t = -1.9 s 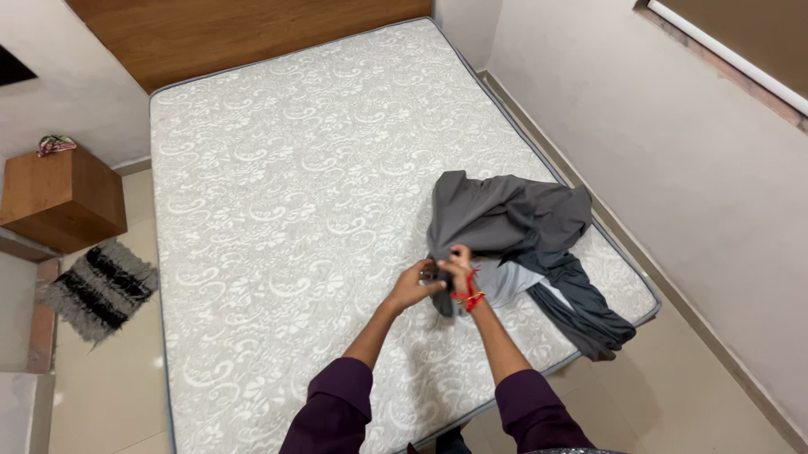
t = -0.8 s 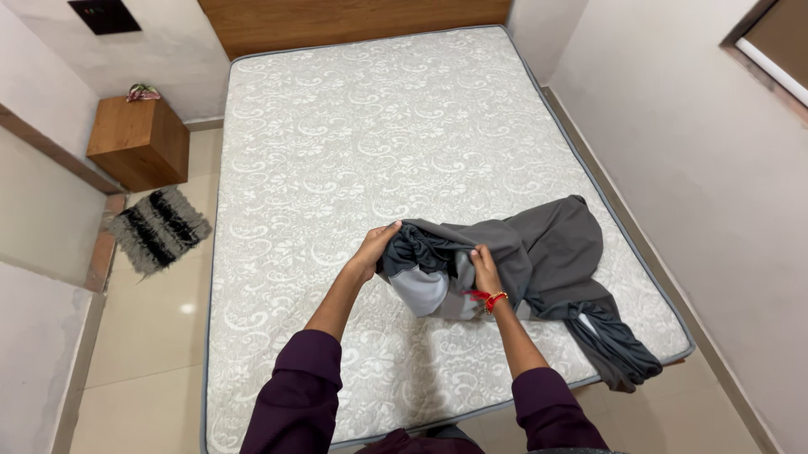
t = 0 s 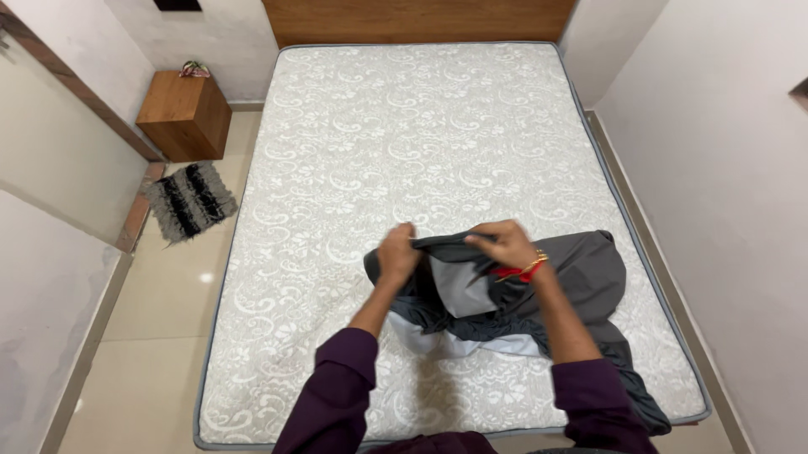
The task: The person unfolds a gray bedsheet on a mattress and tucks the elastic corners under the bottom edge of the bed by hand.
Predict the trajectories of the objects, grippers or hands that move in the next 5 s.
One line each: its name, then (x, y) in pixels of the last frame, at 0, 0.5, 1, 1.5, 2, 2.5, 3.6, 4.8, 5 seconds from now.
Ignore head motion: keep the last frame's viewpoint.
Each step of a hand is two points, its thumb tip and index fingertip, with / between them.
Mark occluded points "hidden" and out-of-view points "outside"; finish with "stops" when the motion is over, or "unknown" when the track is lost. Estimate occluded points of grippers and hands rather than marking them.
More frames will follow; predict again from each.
gray fitted bedsheet: (505, 296) (487, 238) (461, 289) (437, 274) (379, 265) (406, 291) (416, 309) (423, 302) (421, 296)
left hand: (412, 245)/(411, 237) (289, 146)/(294, 129) (373, 224)/(374, 194) (278, 151)/(282, 146) outside (354, 214)/(343, 188) (380, 243)/(384, 223) (393, 231)/(395, 228) (365, 212)/(363, 212)
right hand: (470, 241)/(471, 238) (614, 172)/(616, 166) (495, 229)/(489, 229) (449, 256)/(453, 248) (575, 214)/(576, 212) (425, 193)/(430, 190) (382, 235)/(386, 231) (392, 219)/(395, 222) (418, 230)/(415, 224)

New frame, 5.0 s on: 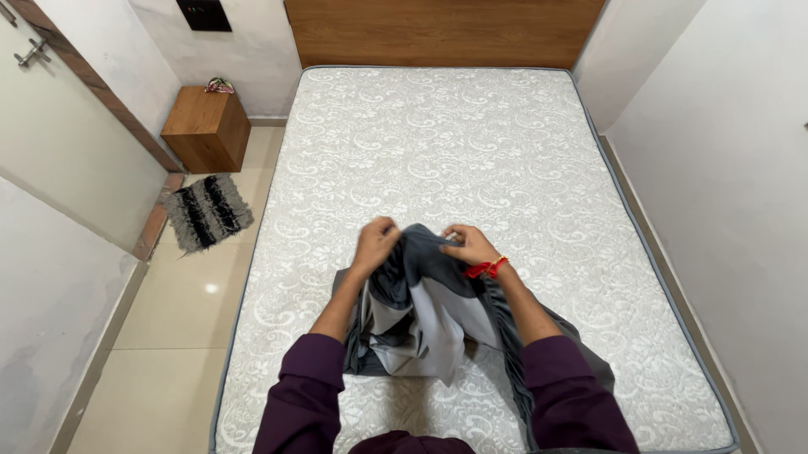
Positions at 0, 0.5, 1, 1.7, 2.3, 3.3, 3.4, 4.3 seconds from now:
gray fitted bedsheet: (448, 315) (451, 322) (435, 300) (439, 309) (413, 293) (451, 268) (450, 263) (403, 288)
left hand: (396, 230)/(394, 230) (412, 251)/(416, 237) (344, 219)/(340, 217) (431, 250)/(429, 233) (291, 218)/(288, 221) (420, 217)/(416, 215) (391, 210)/(386, 210) (376, 225)/(372, 224)
right hand: (447, 249)/(444, 243) (441, 253)/(438, 250) (481, 259)/(482, 249) (423, 247)/(425, 246) (546, 250)/(549, 243) (530, 215)/(534, 193) (552, 219)/(555, 202) (442, 263)/(445, 238)

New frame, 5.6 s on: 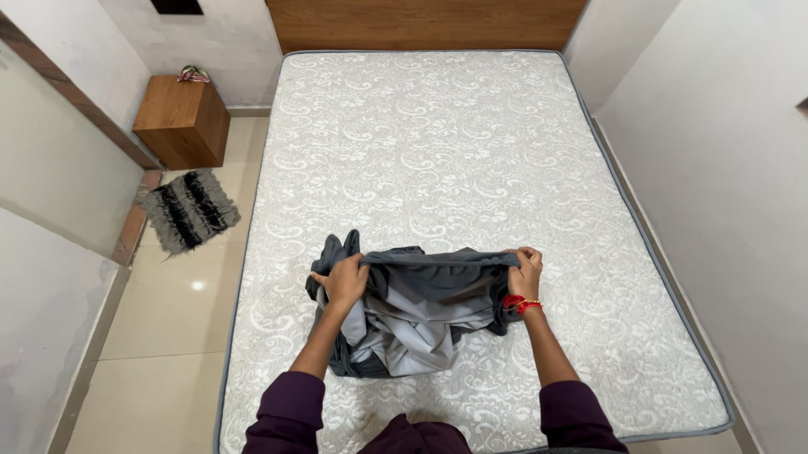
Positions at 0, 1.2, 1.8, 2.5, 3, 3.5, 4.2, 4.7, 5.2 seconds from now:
gray fitted bedsheet: (414, 306) (410, 294) (398, 313) (401, 320) (421, 306) (402, 316) (409, 313) (400, 314) (422, 297)
left hand: (366, 265)/(364, 264) (322, 241)/(321, 233) (408, 269)/(402, 261) (427, 273)/(424, 264) (359, 278)/(349, 278) (421, 267)/(417, 257) (392, 260)/(391, 255) (369, 260)/(375, 252) (325, 247)/(322, 240)
right hand: (515, 265)/(506, 252) (535, 217)/(538, 218) (463, 248)/(466, 247) (429, 279)/(433, 276) (594, 214)/(581, 214) (431, 260)/(429, 259) (471, 246)/(477, 239) (452, 242)/(455, 246) (522, 207)/(529, 216)

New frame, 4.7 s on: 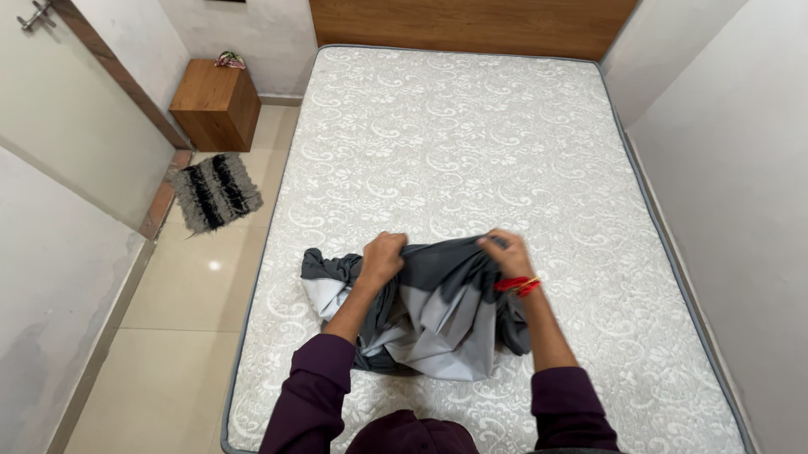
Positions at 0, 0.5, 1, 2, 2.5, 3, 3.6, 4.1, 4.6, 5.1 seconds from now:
gray fitted bedsheet: (423, 309) (445, 294) (433, 301) (410, 281) (415, 275) (413, 104) (425, 222) (451, 274) (460, 288) (430, 342)
left hand: (396, 253)/(403, 246) (354, 237)/(351, 230) (444, 249)/(449, 231) (353, 311)/(356, 263) (349, 245)/(352, 238) (310, 160)/(308, 129) (244, 302)/(235, 295) (271, 392)/(270, 380) (322, 424)/(319, 410) (324, 420)/(316, 414)
right hand: (480, 242)/(483, 247) (554, 214)/(560, 223) (461, 253)/(456, 242) (465, 307)/(471, 262) (466, 265)/(470, 254) (510, 166)/(517, 149) (624, 295)/(622, 291) (520, 393)/(528, 369) outside/(455, 407) outside/(457, 404)

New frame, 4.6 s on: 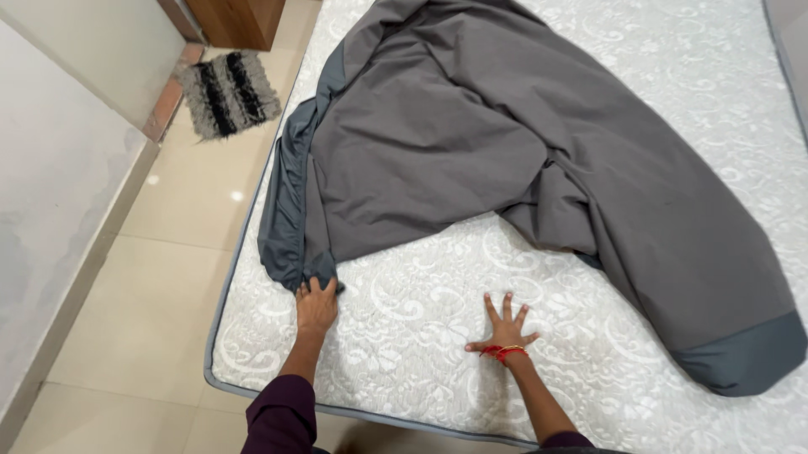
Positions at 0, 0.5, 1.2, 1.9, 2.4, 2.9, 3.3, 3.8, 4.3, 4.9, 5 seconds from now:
gray fitted bedsheet: (505, 158) (466, 205) (446, 271) (425, 283) (405, 296) (424, 294) (413, 301) (416, 271) (378, 311) (381, 325) (380, 321)
left hand: (332, 299)/(330, 285) (334, 293)/(326, 286) (296, 375)/(282, 366) (273, 370)/(260, 372) (206, 341)/(203, 335) (207, 331)/(199, 329) (224, 313)/(204, 310) (173, 304)/(169, 309) (252, 373)/(251, 358) (249, 364)/(248, 364) (235, 375)/(238, 371)
right hand: (465, 356)/(487, 297) (468, 353)/(488, 298) (391, 281)/(400, 273) (369, 309)/(368, 293) (499, 370)/(507, 376) (516, 422)/(523, 423) (420, 390)/(432, 369) (395, 367)/(401, 345) (366, 398)/(379, 376) (399, 418)/(404, 415) (412, 420)/(414, 413)

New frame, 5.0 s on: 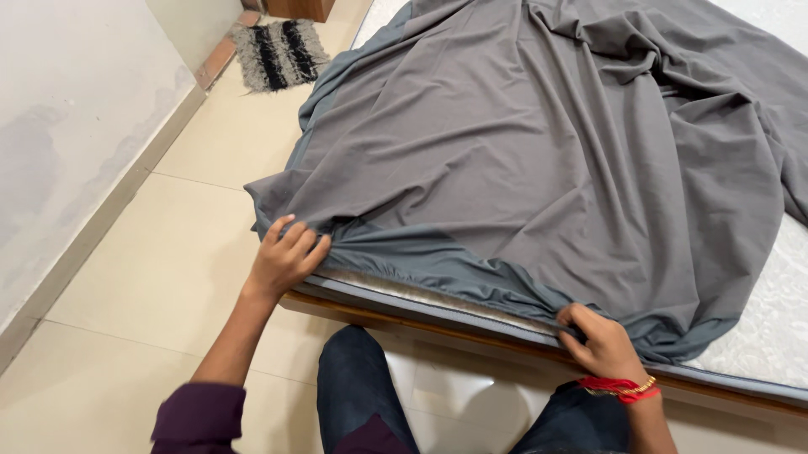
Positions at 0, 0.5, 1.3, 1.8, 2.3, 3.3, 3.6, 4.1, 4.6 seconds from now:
gray fitted bedsheet: (543, 161) (537, 181) (530, 180) (534, 187) (514, 184) (510, 190) (515, 189) (528, 193) (538, 193)
left hand: (318, 243)/(321, 240) (281, 302)/(275, 309) (284, 233)/(276, 235) (279, 214)/(274, 223) (298, 252)/(288, 246) (293, 236)/(290, 218) (328, 247)/(317, 224) (331, 246)/(321, 225) (339, 239)/(326, 217)
right hand: (563, 332)/(567, 321) (615, 387)/(619, 380) (655, 331)/(658, 330) (613, 287)/(624, 279) (508, 278)/(518, 257) (506, 279)/(522, 261) (472, 351)/(478, 336) (507, 368)/(496, 352) (507, 364)/(510, 351)

